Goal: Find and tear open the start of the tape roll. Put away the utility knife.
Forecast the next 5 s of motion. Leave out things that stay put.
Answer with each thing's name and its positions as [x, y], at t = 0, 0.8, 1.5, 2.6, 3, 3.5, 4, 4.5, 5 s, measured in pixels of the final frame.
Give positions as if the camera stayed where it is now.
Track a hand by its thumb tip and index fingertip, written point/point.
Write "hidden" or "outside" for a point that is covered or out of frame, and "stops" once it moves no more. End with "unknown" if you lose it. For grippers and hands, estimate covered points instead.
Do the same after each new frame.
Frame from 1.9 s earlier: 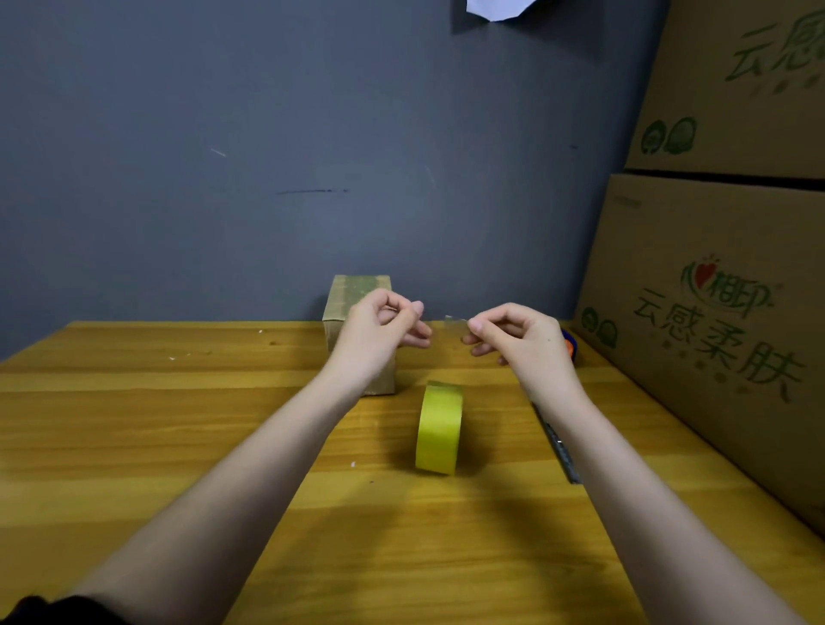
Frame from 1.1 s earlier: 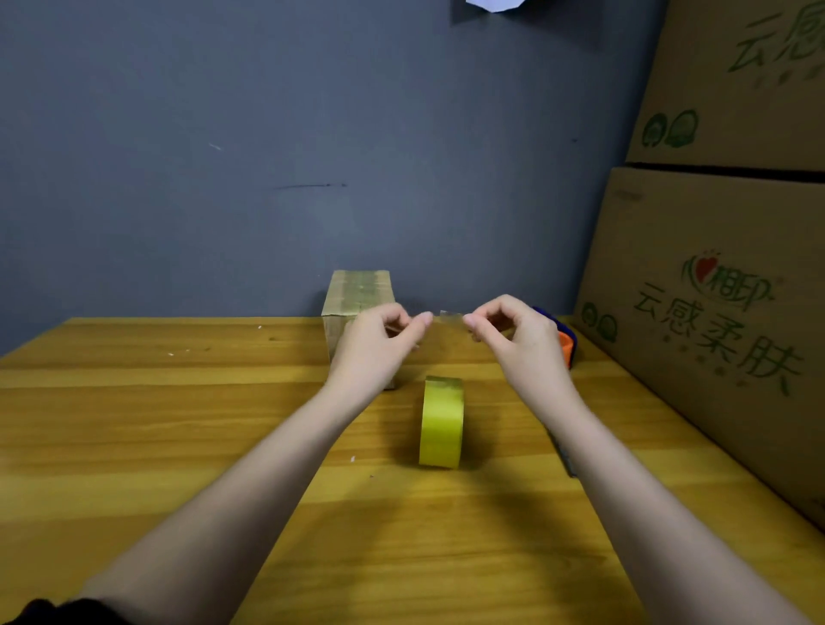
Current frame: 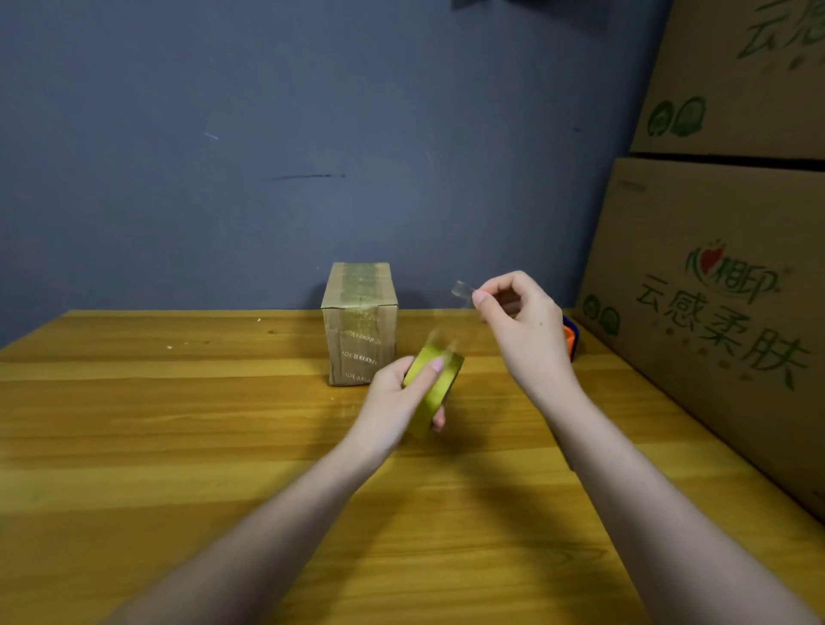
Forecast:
yellow tape roll: [432, 383] [433, 361] [419, 365] [440, 400] [479, 338] [489, 340] [487, 346] stops
metal utility knife: [560, 425] [560, 425] [560, 425] [560, 425] [560, 425] [560, 425] [560, 425] [572, 437] [517, 401]
small strip of clear tape: [464, 292] [451, 319] hidden hidden hidden hidden hidden hidden hidden
left hand: [441, 357]/[445, 383] [447, 366]/[441, 379] [463, 401]/[447, 332] [474, 436]/[464, 396] [481, 367]/[487, 342] [484, 359]/[496, 335] [528, 405]/[527, 379] [568, 430]/[577, 418] [497, 393]/[492, 377]
right hand: [479, 289]/[478, 295] [458, 322]/[445, 330] [431, 324]/[429, 312] [460, 320]/[434, 346] [495, 339]/[504, 323] [506, 339]/[520, 333] [556, 379]/[554, 371] [553, 421]/[567, 391] [503, 393]/[499, 389]

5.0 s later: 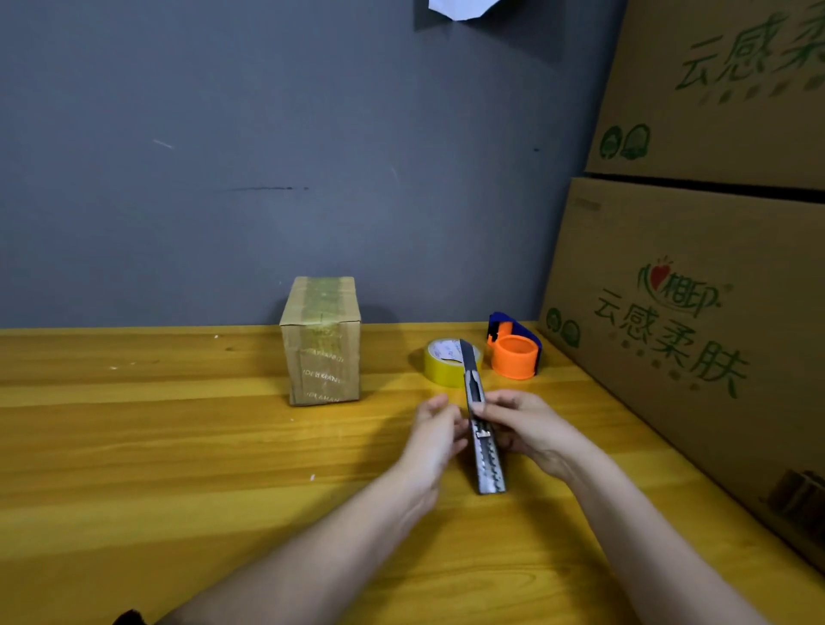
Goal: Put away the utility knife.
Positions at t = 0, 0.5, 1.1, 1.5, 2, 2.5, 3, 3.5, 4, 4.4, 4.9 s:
metal utility knife: [480, 417] [400, 383] [403, 387] [398, 395] [393, 400] [395, 397] [410, 380] [409, 384] [409, 375] stops
left hand: [460, 410]/[456, 392] [410, 397]/[412, 416] [408, 398]/[427, 422] [405, 419]/[424, 413] [402, 444]/[423, 410] [403, 439]/[415, 405] [412, 418]/[412, 431] [412, 419]/[413, 434] [403, 411]/[406, 417] [402, 415]/[402, 419] [402, 420]/[405, 422]
right hand: [466, 409]/[463, 405] [404, 368]/[400, 369] [399, 380]/[399, 384] [389, 398]/[388, 375] [381, 420]/[386, 372] [383, 422]/[384, 389] [399, 394]/[406, 363] [398, 396]/[395, 384] [398, 401]/[397, 388] [395, 406]/[395, 395] [393, 406]/[393, 395]

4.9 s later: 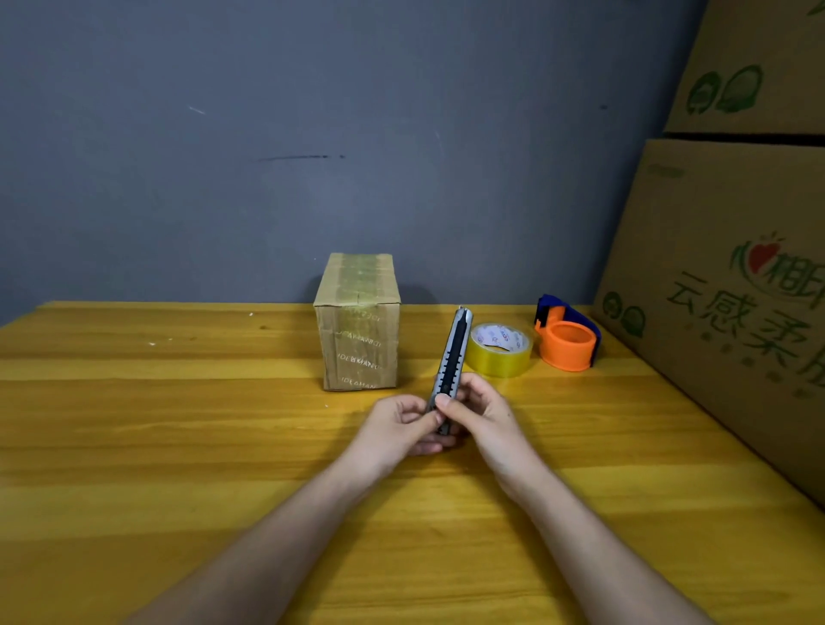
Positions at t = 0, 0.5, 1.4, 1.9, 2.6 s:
left hand: [445, 414]/[449, 418] [446, 419]/[448, 421] [445, 422]/[452, 417] [451, 410]/[432, 369] [426, 378]/[426, 375]
right hand: [436, 399]/[435, 387] [437, 394]/[437, 394] [432, 400]/[439, 373] [439, 376]/[462, 347] [445, 367]/[448, 373]

